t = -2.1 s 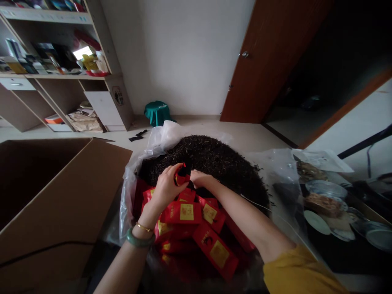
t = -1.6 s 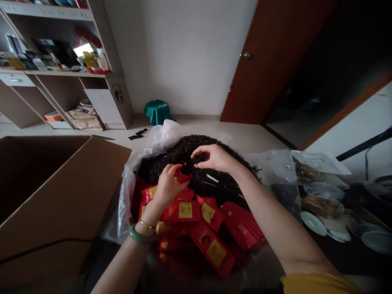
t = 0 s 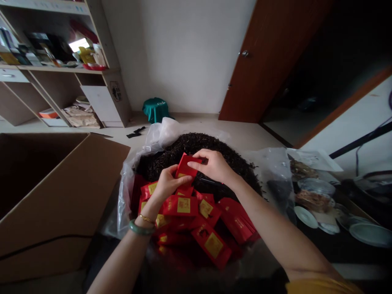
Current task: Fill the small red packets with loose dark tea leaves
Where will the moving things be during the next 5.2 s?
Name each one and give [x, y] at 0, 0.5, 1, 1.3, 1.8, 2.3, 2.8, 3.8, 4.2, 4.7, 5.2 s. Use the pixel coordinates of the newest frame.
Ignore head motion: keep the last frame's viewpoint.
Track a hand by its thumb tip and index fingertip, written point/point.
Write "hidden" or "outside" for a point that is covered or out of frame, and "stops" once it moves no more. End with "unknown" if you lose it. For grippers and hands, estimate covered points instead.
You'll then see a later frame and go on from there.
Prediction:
small red tea packet with gold label: [187, 169] [189, 180] [192, 184] [193, 184] [198, 190] [201, 192] [201, 195] [197, 197] [203, 201] [195, 204] [198, 217]
black handheld heat sealer: [211, 183] [211, 183] [218, 181] [219, 177] [211, 180] [211, 180] [210, 182] [224, 184] [226, 184] [229, 186] [229, 186]
left hand: [193, 177]/[188, 170] [190, 170]/[190, 171] [204, 186]/[200, 183] [205, 188]/[201, 183] [210, 196]/[205, 194] [212, 198]/[206, 197] [209, 200]/[205, 199] [204, 181]/[198, 187] [206, 182]/[201, 191] [196, 185]/[189, 195] [187, 191]/[191, 186]
right hand: [189, 162]/[189, 162] [190, 166]/[193, 168] [214, 182]/[212, 171] [215, 180]/[214, 171] [211, 190]/[206, 175] [210, 190]/[205, 177] [211, 190]/[206, 180] [224, 186]/[220, 179] [201, 184]/[203, 182] [238, 232]/[225, 215] [242, 231]/[242, 232]

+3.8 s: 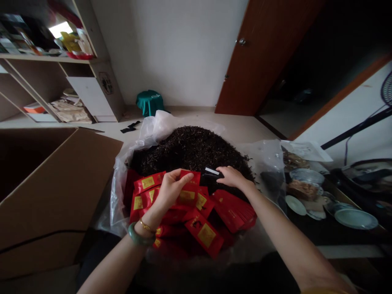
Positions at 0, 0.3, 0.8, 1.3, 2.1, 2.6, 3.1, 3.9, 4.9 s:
small red tea packet with gold label: [188, 189] [193, 193] [185, 197] [188, 208] stops
small red tea packet with gold label: hidden hidden [225, 207] [225, 206] [196, 185] [196, 177] [199, 177] [194, 179] [178, 170]
left hand: [196, 173]/[190, 180] [197, 174]/[193, 184] [188, 178]/[181, 188] [179, 184]/[184, 179] [193, 178]/[188, 191] [186, 173]/[188, 177] [188, 175]/[188, 178] [196, 188]/[196, 168] [182, 174]/[181, 160]
right hand: [218, 179]/[214, 171] [193, 177]/[195, 175] [230, 222]/[218, 206] [234, 220]/[234, 222] [206, 173]/[198, 165] [204, 176]/[208, 185] [198, 178]/[190, 179] [199, 179]/[188, 177] [213, 149]/[202, 154]

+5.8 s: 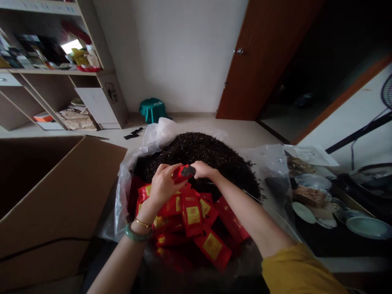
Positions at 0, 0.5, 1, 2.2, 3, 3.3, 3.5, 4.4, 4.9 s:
small red tea packet with gold label: [181, 174] [179, 170] [175, 170] [176, 173] [177, 172] [178, 172] [178, 174] [177, 167] [174, 166]
left hand: [184, 179]/[182, 165] [184, 176]/[176, 162] [182, 173]/[171, 159] [182, 174]/[175, 161] [182, 176]/[176, 163] [183, 177]/[177, 165] [183, 177]/[177, 166] [180, 174]/[172, 163] [178, 173]/[167, 161]
right hand: [197, 178]/[191, 174] [181, 158]/[181, 152] [193, 142]/[184, 141] [195, 180]/[190, 180] [185, 167]/[180, 161] [184, 165]/[180, 162] [184, 169]/[179, 162] [181, 158]/[181, 160] [176, 164]/[179, 166]

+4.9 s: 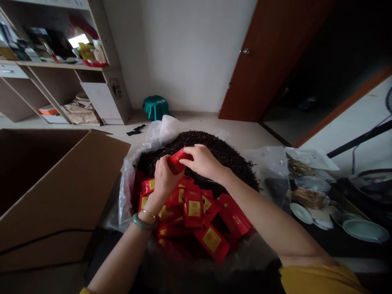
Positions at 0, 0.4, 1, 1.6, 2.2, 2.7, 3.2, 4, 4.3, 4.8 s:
small red tea packet with gold label: [178, 162] [187, 167] [188, 170] [201, 186] [203, 193] [199, 186] [198, 189] [201, 194] stops
left hand: [181, 169]/[171, 156] [191, 174]/[188, 170] [199, 178]/[193, 175] [214, 191]/[206, 186] [216, 191]/[209, 187] [211, 185]/[206, 185] [212, 189]/[208, 189] [216, 195]/[206, 196] [215, 196]/[206, 197] [213, 188]/[206, 189]
right hand: [179, 160]/[182, 162] [188, 162]/[186, 158] [187, 165]/[185, 163] [206, 180]/[207, 183] [207, 179]/[207, 182] [220, 186]/[217, 176] [218, 188]/[211, 171] [213, 188]/[206, 179] stops

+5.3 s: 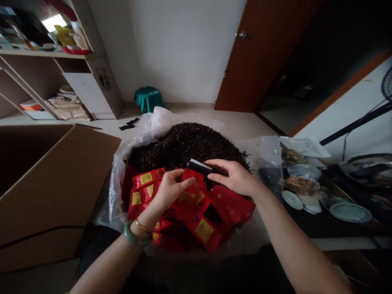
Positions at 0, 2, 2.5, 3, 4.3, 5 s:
small red tea packet with gold label: [190, 188] [168, 206] stops
black handheld heat sealer: [207, 169] [222, 174] stops
left hand: [199, 178]/[196, 178] [173, 162]/[175, 157] [188, 173]/[187, 184] [185, 173]/[189, 177] [187, 176]/[190, 181] [191, 182]/[198, 167]

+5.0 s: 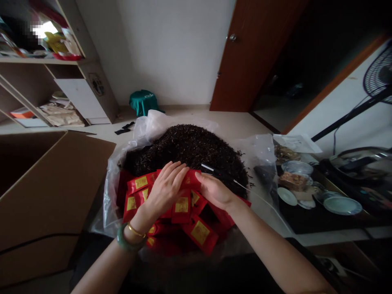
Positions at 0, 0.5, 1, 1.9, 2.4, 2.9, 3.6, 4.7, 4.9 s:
small red tea packet with gold label: [189, 179] [183, 177] [177, 172] [176, 171] [171, 167] [167, 164] [172, 169] stops
left hand: [185, 184]/[191, 169] [182, 182]/[184, 167] [179, 177]/[177, 164] [180, 175]/[176, 162] [176, 171]/[168, 158] [167, 168]/[166, 159] [171, 172]/[173, 162] [176, 174]/[173, 162] [174, 174]/[172, 162]
right hand: [194, 173]/[182, 180] [204, 163]/[188, 173] unknown

